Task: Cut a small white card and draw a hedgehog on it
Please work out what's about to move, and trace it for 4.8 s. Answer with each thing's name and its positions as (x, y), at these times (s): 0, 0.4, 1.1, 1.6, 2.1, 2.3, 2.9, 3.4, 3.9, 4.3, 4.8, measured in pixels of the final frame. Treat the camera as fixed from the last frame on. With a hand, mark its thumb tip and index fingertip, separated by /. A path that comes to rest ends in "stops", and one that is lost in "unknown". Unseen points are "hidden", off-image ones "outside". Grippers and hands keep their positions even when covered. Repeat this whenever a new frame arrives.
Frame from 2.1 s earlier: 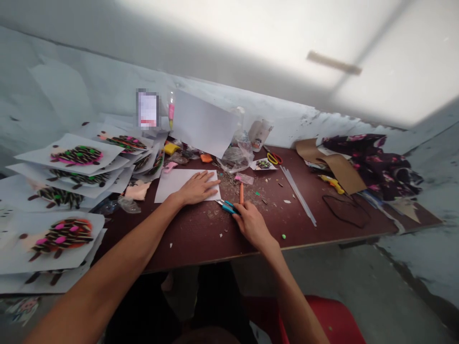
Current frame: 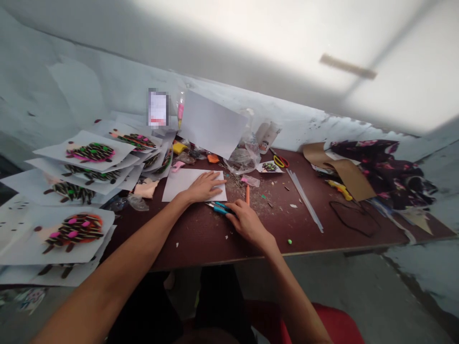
teal utility knife: (222, 208) (227, 204) (225, 206) (222, 209) (215, 208) (214, 211) (210, 211) (207, 211) (206, 212) (205, 212) (202, 212)
left hand: (220, 190)/(225, 182) (217, 180)/(224, 173) unknown
right hand: (226, 213)/(222, 207) (232, 209)/(228, 204) (232, 211)/(227, 206) (228, 213)/(223, 208) (221, 214)/(217, 208) (220, 215)/(215, 209) (216, 216)/(212, 210) (215, 215)/(210, 209) (213, 216)/(207, 210) stops

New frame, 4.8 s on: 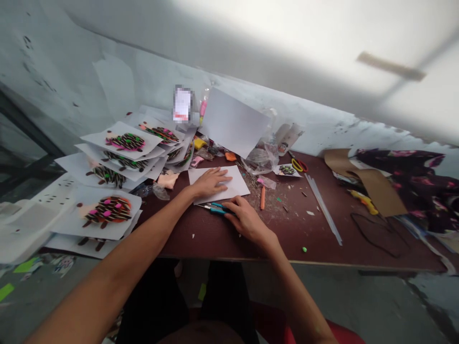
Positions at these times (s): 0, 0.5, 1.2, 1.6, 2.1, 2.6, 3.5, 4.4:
teal utility knife: (217, 208) (219, 209) (215, 209) (218, 213) (258, 185) (280, 198) stops
white paper half-sheet: hidden hidden hidden hidden hidden hidden (228, 174) (223, 131)
left hand: (226, 188)/(231, 178) (226, 186)/(230, 179) (223, 185)/(230, 178) (224, 185)/(230, 177) (223, 185)/(230, 182) (218, 179)/(223, 171) (211, 165)/(211, 165) (217, 178)/(220, 169)
right hand: (226, 214)/(219, 209) (227, 214)/(220, 208) (223, 215)/(216, 209) (227, 216)/(221, 209) (263, 193)/(264, 190) (256, 185)/(259, 185) (245, 176)/(245, 174) (238, 146)/(235, 146)

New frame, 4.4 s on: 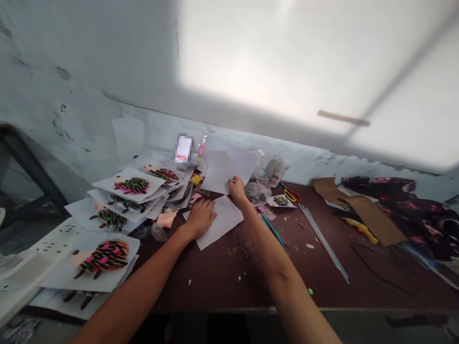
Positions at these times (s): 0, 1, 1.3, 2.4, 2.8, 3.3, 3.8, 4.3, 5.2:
folded white paper: (214, 221) (216, 230) (217, 235) (211, 225) (219, 220) (219, 219) (223, 219) stops
white paper half-sheet: (217, 172) (213, 181) stops
left hand: (213, 213)/(215, 203) (212, 217)/(215, 199) (217, 215)/(221, 206) (213, 204)/(216, 200) (212, 204)/(213, 207) (213, 210)/(216, 202) (222, 222)/(225, 213) (218, 217)/(220, 207) (222, 203)/(218, 204)
right hand: (232, 181)/(229, 181) (237, 211)/(235, 205) (239, 212)/(232, 208) (231, 234)/(226, 234) (231, 227)/(232, 233) (222, 231)/(221, 222) (225, 224)/(225, 215) (226, 218)/(226, 211) (239, 209)/(240, 208)

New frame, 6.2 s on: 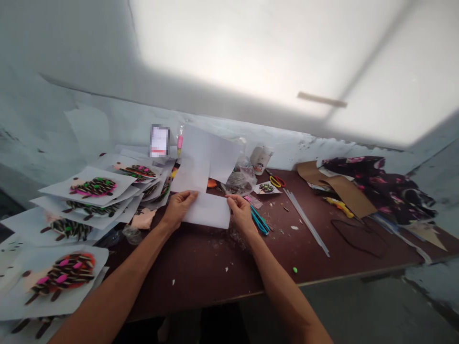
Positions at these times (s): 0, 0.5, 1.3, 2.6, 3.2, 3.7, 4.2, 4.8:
folded white paper: (207, 210) (208, 216) (209, 215) (211, 205) (210, 204) (206, 200) (203, 195) (206, 187)
left hand: (201, 192)/(200, 197) (208, 200)/(207, 202) (209, 207)/(207, 208) (197, 190)/(196, 195) (206, 201)/(204, 204) (200, 199)/(198, 201) unknown
right hand: (227, 197)/(225, 199) (221, 204)/(217, 206) (217, 207)/(214, 204) (223, 201)/(227, 207) (222, 200)/(226, 207) (218, 205)/(221, 213) (226, 197)/(224, 205) (198, 203)/(200, 203)

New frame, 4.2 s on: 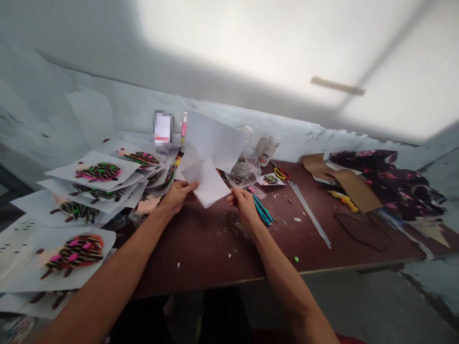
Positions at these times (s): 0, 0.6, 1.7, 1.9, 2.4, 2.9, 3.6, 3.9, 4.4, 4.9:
folded white paper: (207, 183) (211, 176) (204, 173) (206, 177) (214, 191) (210, 214) (206, 231) (223, 214) (214, 206) (211, 225)
right hand: (231, 186)/(228, 195) (203, 192)/(204, 192) (208, 192)/(211, 201) (219, 186)/(217, 189) (227, 186)/(225, 187) (223, 192)/(224, 190) (212, 198)/(216, 203) (234, 188)/(235, 193) (234, 190)/(237, 197) (214, 198)/(217, 206)

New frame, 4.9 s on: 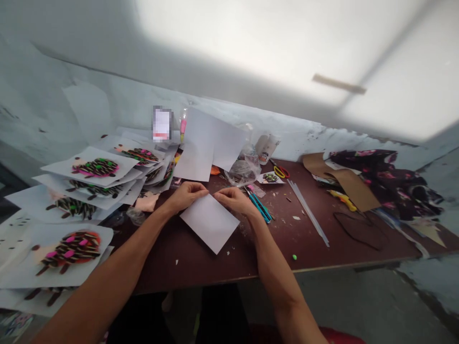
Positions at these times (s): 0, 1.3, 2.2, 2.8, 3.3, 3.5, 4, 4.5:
folded white paper: (210, 223) (212, 196) (216, 191) (216, 190) (217, 188) (214, 190) (203, 190) (197, 214)
left hand: (211, 191)/(206, 197) (207, 192)/(204, 193) (206, 189)/(214, 187) (206, 193)/(215, 186) (207, 198)/(216, 189) (204, 199)/(214, 187) (200, 175)/(201, 181) (197, 192)/(196, 190)
right hand: (213, 195)/(216, 203) (224, 189)/(228, 195) (223, 189)/(225, 191) (224, 188)/(225, 190) (225, 187)/(227, 189) (224, 187)/(226, 189) (218, 189)/(224, 197) (215, 193)/(219, 199)

